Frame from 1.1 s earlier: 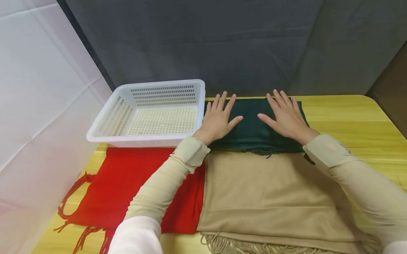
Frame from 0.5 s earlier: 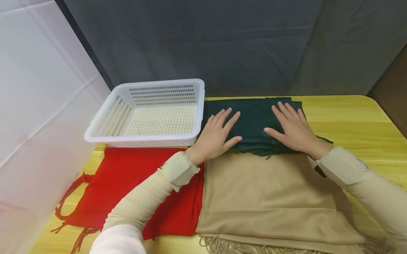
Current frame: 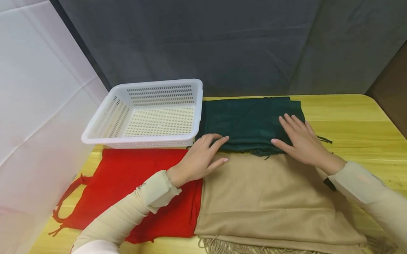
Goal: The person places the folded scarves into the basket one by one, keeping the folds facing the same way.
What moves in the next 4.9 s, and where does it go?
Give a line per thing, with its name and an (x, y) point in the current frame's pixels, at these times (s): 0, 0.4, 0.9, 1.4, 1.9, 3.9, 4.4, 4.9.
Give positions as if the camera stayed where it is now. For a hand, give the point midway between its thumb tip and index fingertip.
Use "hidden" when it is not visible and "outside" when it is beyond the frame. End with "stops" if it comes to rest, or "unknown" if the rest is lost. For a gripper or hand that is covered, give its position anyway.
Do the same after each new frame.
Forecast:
left hand: (219, 149) (208, 160) (194, 179) (198, 174) (203, 175) (210, 177) (211, 170) (209, 170)
right hand: (266, 130) (285, 142) (312, 158) (315, 169) (311, 173) unknown

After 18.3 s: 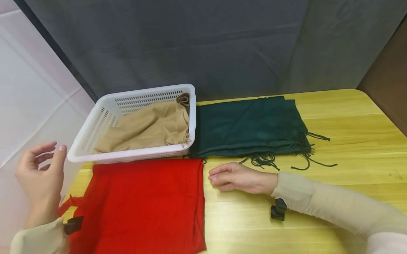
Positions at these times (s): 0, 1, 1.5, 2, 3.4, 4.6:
red fringed scarf: (142, 206) (142, 206) (142, 206) (143, 205) (158, 212) (192, 212)
left hand: (55, 145) (82, 187) (85, 199) unknown
right hand: (203, 176) (198, 180) (194, 179) (189, 183) (196, 195) (239, 198)

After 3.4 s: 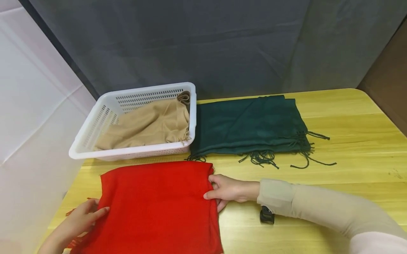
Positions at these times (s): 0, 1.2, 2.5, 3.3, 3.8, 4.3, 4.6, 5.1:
red fringed scarf: (158, 209) (192, 209) (228, 209) stops
left hand: (101, 207) (130, 212) (165, 209) (152, 197) (158, 199) (163, 196) (167, 198) (170, 193)
right hand: (195, 192) (238, 195) (278, 196) (277, 183) (276, 175) (270, 179) (266, 180) (260, 181)

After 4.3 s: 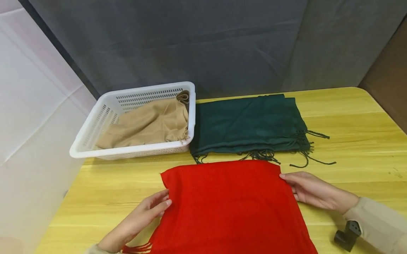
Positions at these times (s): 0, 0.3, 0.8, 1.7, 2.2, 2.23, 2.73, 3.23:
red fringed scarf: (228, 207) (227, 206) (227, 205) (227, 206) (225, 203) (225, 202) (220, 194) hidden
left hand: (162, 195) (166, 197) (169, 192) (167, 187) (158, 186) (157, 186) (146, 183) unknown
right hand: (269, 178) (265, 179) (259, 180) (258, 176) (264, 171) (265, 171) (270, 157) unknown

